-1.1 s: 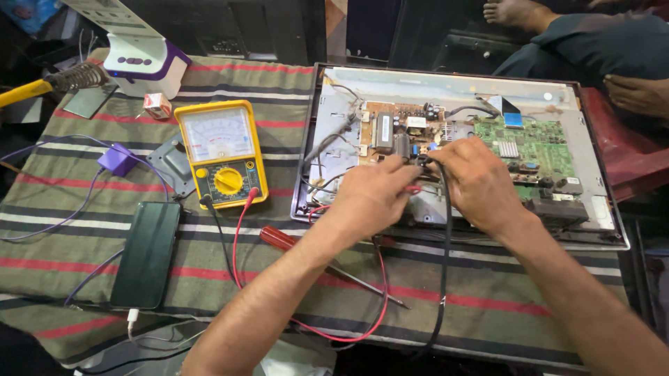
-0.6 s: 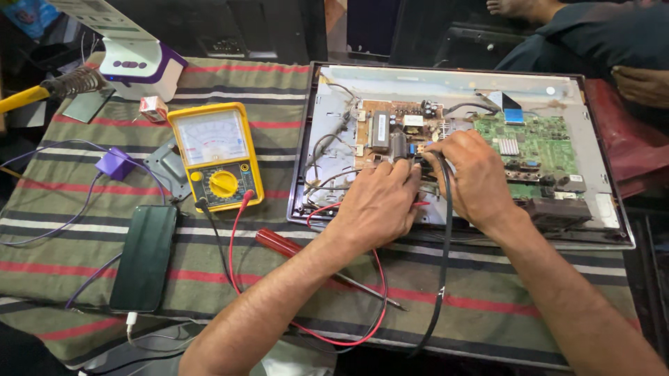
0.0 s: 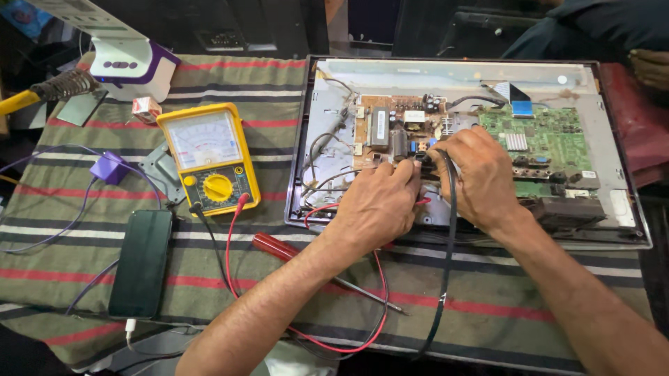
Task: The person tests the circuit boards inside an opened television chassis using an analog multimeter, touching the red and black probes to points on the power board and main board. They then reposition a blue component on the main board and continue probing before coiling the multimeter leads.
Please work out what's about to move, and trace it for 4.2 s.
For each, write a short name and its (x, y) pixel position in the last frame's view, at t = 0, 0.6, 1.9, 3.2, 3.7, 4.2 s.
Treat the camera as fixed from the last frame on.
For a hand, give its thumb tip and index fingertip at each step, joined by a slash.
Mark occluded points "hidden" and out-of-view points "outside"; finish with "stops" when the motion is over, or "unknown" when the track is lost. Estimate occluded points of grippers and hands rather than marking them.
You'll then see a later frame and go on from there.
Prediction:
red and black multimeter test leads: (353, 348) (353, 348) (353, 348) (226, 138) (244, 80) (248, 143)
left hand: (417, 204)/(413, 172) (415, 201)/(410, 192) (417, 202)/(410, 197) (132, 30)/(182, 43) unknown
right hand: (431, 157)/(435, 150) (430, 156)/(433, 149) (432, 157)/(434, 149) (265, 293)/(245, 285) (253, 220)/(241, 207) (308, 321)/(269, 314)

